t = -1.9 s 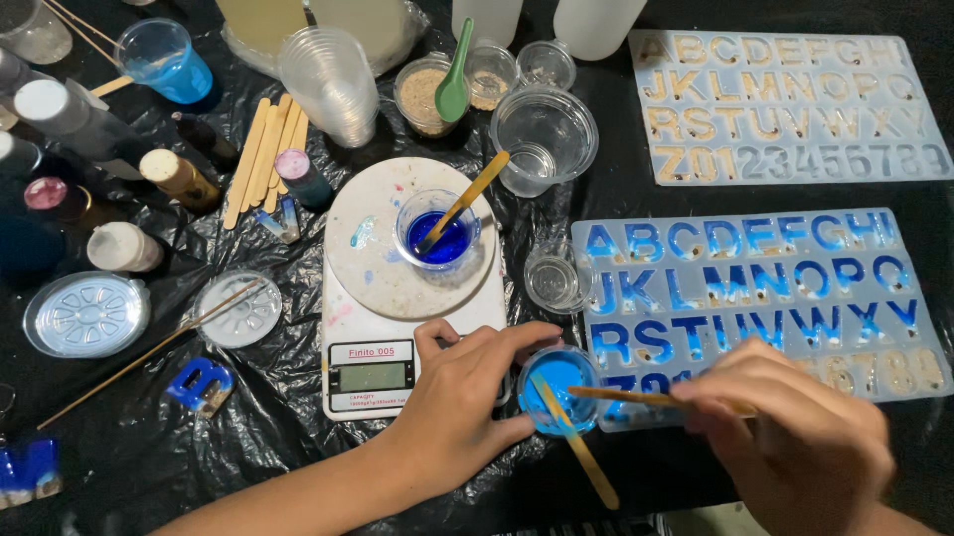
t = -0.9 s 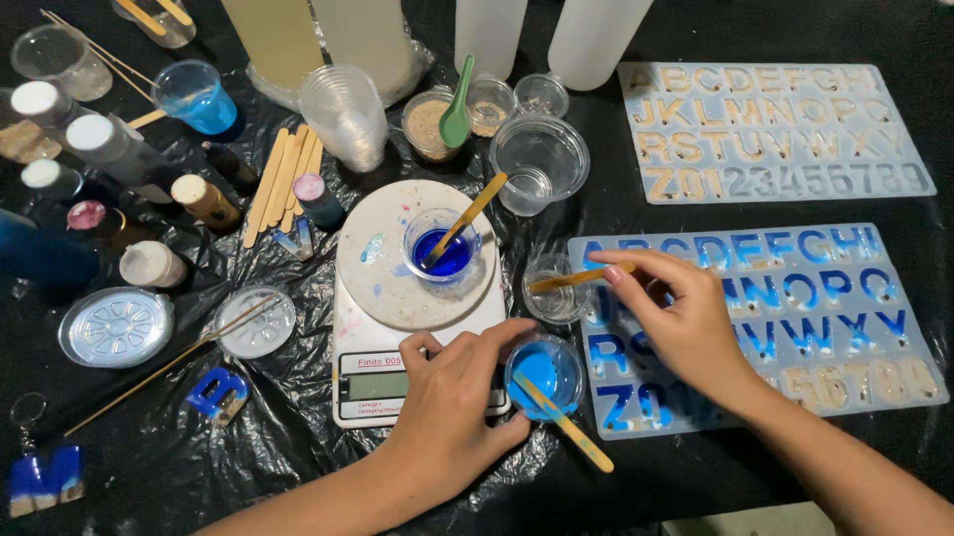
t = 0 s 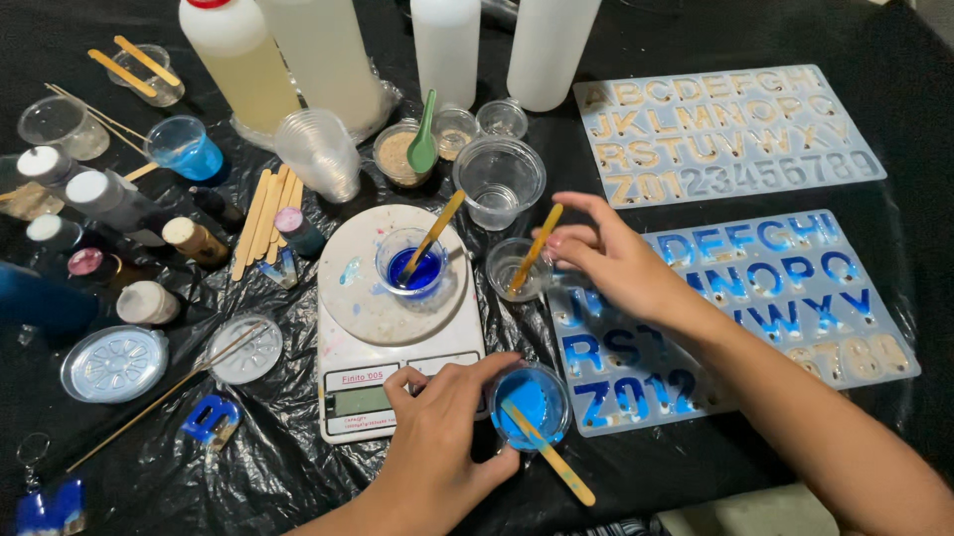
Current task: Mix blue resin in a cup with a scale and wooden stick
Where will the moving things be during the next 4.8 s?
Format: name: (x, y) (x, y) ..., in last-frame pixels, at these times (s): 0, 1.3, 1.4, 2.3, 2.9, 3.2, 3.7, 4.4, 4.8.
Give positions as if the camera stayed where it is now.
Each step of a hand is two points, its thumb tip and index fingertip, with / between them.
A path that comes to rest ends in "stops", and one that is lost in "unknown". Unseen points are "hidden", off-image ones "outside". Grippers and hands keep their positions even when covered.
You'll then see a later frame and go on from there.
plastic cup of light blue resin: (529, 406) (650, 471) (649, 469) (641, 469) (642, 465) (648, 469) (641, 469) (632, 465) (631, 470)
wooden stick with light blue tip: (547, 451) (672, 457) (666, 482) (654, 474) (659, 448) (649, 465) (652, 469) (637, 472) (637, 468)
left hand: (510, 444)/(516, 366) (655, 496)/(640, 416) (658, 496)/(641, 416) (648, 496)/(637, 413) (650, 491)/(634, 406) (650, 488)/(644, 412) (642, 497)/(634, 409) (635, 494)/(624, 406) (624, 488)/(627, 414)
right hand: (559, 242)/(554, 200) (720, 488)/(698, 472) (710, 492)/(688, 488) (697, 494)/(673, 481) (710, 469)/(673, 459) (688, 495)/(666, 479) (685, 488)/(666, 479) (689, 478)/(669, 470) (673, 492)/(652, 470)

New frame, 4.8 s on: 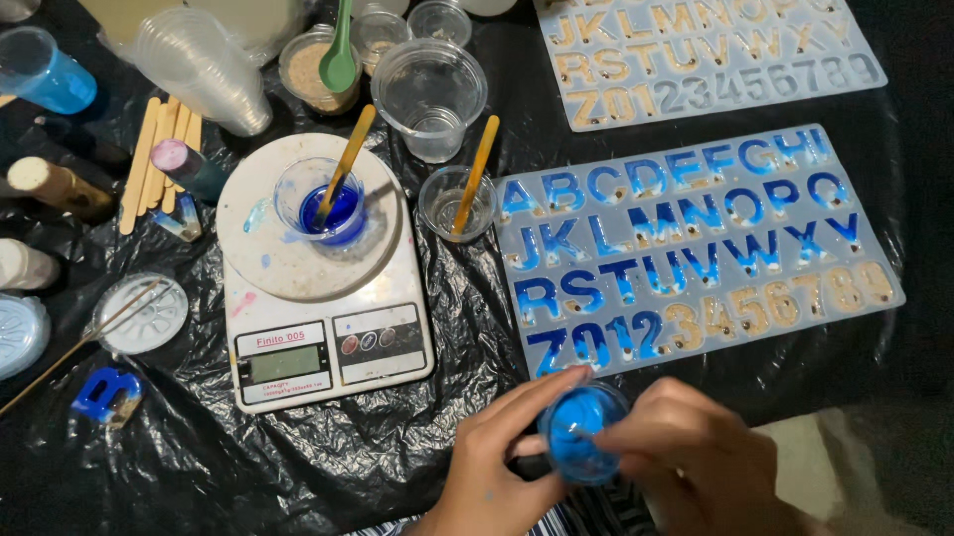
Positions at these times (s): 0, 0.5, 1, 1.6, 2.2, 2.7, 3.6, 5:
plastic cup of light blue resin: (586, 432) (580, 435) (591, 444) (608, 454) (585, 429) (584, 438) (570, 426) (538, 430)
wooden stick with light blue tip: (584, 435) (607, 459) (587, 431) (617, 468) (595, 453) (607, 425) (663, 452) (518, 448)
left hand: (578, 451)/(582, 371) (591, 467)/(571, 365) (605, 484)/(592, 377) (616, 490)/(607, 382) (597, 468)/(581, 372) (598, 464)/(577, 368) (595, 467)/(556, 359) (564, 461)/(540, 362)
right hand: (626, 459)/(605, 434) (631, 478)/(632, 486) (638, 466)/(619, 441) (649, 497)/(624, 486) (641, 473)/(613, 460) (653, 445)/(615, 429) (814, 439)/(821, 432) (607, 453)/(581, 432)

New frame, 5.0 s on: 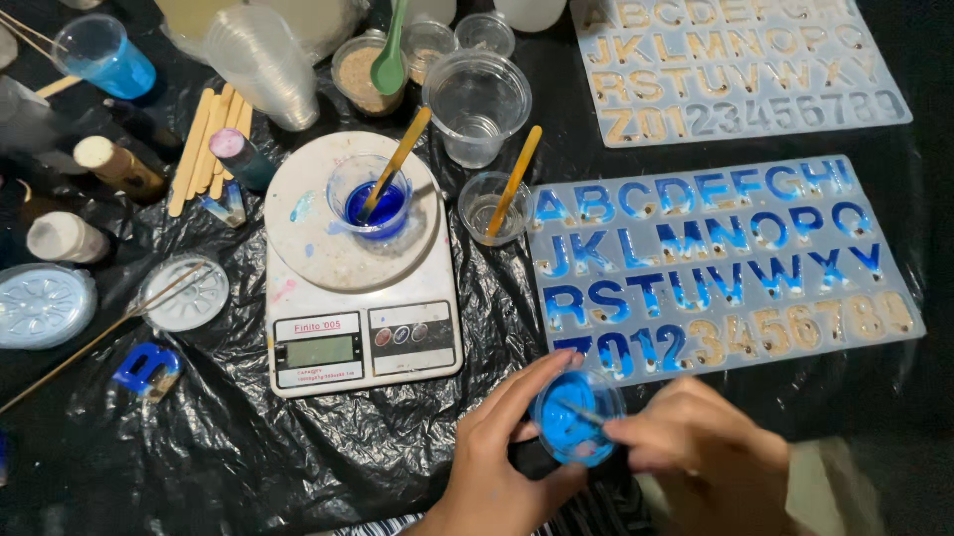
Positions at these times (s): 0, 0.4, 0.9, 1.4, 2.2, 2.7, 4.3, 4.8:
plastic cup of light blue resin: (578, 415) (506, 378) (506, 329) (497, 324) stops
wooden stick with light blue tip: (587, 415) (544, 401) (528, 351) stops
plastic cup of dark blue resin: (371, 198) (371, 198) (371, 198) (371, 198) (513, 320) (523, 329) (369, 203) (364, 204)
wooden stick with dark blue tip: (396, 162) (396, 162) (396, 162) (396, 162) (555, 304) (566, 306) (396, 175) (396, 175)
left hand: (589, 454)/(570, 357) (526, 417)/(513, 322) (516, 364)/(496, 262) (411, 270)/(319, 159) (519, 365)/(503, 270) (523, 383)/(519, 277) (373, 246)/(341, 171) (430, 268)/(340, 134)
right hand: (635, 446)/(609, 426) (555, 480)/(559, 359) (532, 431)/(548, 315) (531, 437)/(551, 293) (616, 343)/(581, 326) (647, 346)/(605, 329) (848, 254)/(737, 271) unknown

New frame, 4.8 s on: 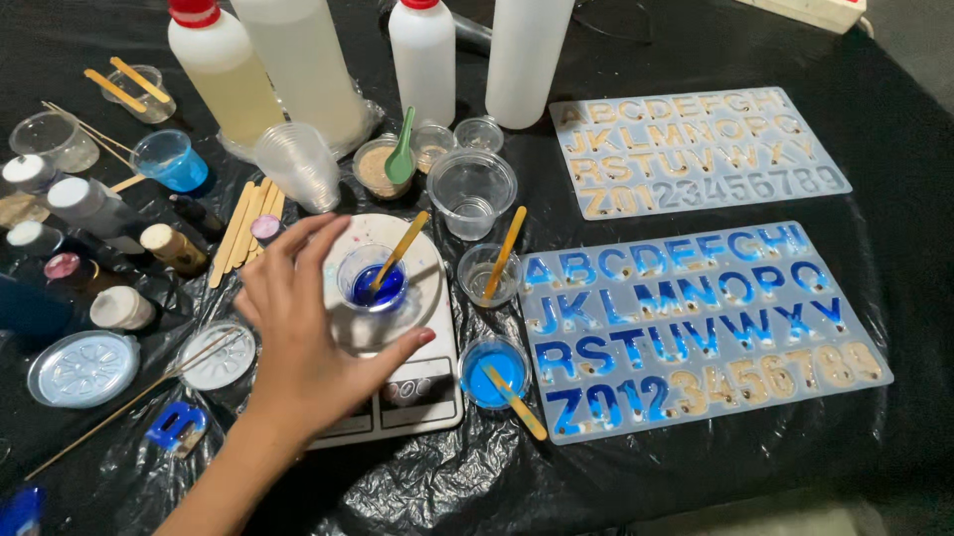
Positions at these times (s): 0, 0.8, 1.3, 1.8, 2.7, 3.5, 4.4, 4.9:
plastic cup of light blue resin: (493, 372) (493, 372) (493, 372) (493, 372) (493, 372) (493, 372) (493, 372) (494, 395)
wooden stick with light blue tip: (516, 404) (516, 404) (516, 404) (516, 404) (516, 404) (516, 404) (516, 404) (532, 413)
resin-coated wooden stick: (505, 252) (505, 252) (540, 293) (545, 311) (544, 360) (540, 366) (515, 272) (515, 272)
small cup of clear resin: (490, 274) (498, 277) (514, 293) (489, 313) (509, 281) (521, 281) (489, 284) (489, 284)
left hand: (429, 337)/(356, 229) (495, 311)/(477, 239) (522, 338)/(504, 253) (514, 352)/(481, 284) (492, 321)/(496, 248) (482, 298)/(502, 260) (482, 443)/(467, 318) (514, 430)/(490, 340)

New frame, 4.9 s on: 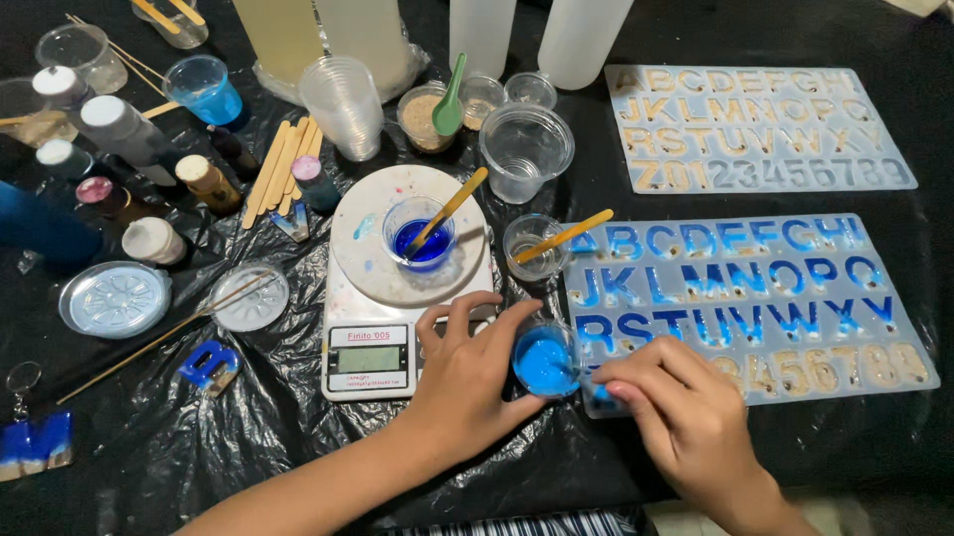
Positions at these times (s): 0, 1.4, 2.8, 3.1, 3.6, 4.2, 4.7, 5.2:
plastic cup of light blue resin: (547, 359) (545, 359) (561, 393) (560, 382) (580, 389) (566, 400) (612, 401) (717, 415)
wooden stick with light blue tip: (584, 381) (561, 353) (587, 408) (577, 402) (588, 390) (607, 396) (671, 426) (782, 445)
white digital kitchen scale: (410, 283) (410, 283) (410, 283) (410, 283) (410, 283) (410, 283) (410, 283) (382, 286)
left hand: (550, 397)/(535, 304) (543, 399)/(529, 307) (570, 419)/(563, 350) (566, 408)/(560, 340) (570, 421)/(569, 346) (559, 446)/(567, 355) (570, 451)/(558, 332) (488, 348)/(477, 318)
right hand: (611, 381)/(590, 375) (606, 352)/(581, 348) (626, 437)/(600, 427) (628, 425)/(601, 412) (637, 411)/(602, 396) (665, 398)/(604, 353) (583, 450)/(621, 366) (669, 449)/(689, 362)

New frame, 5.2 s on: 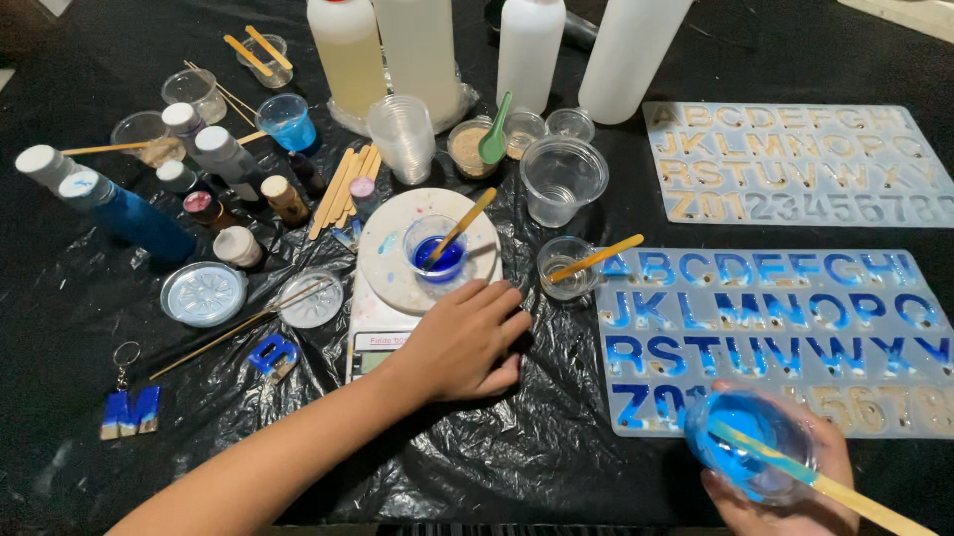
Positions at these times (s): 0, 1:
plastic cup of light blue resin: (748, 444) (717, 438)
wooden stick with light blue tip: (817, 479) (782, 470)
white digital kitchen scale: (426, 295) (399, 308)
left hand: (519, 359)/(511, 331) (489, 378)/(486, 345)
right hand: (697, 475)/(720, 390) (675, 473)/(694, 389)

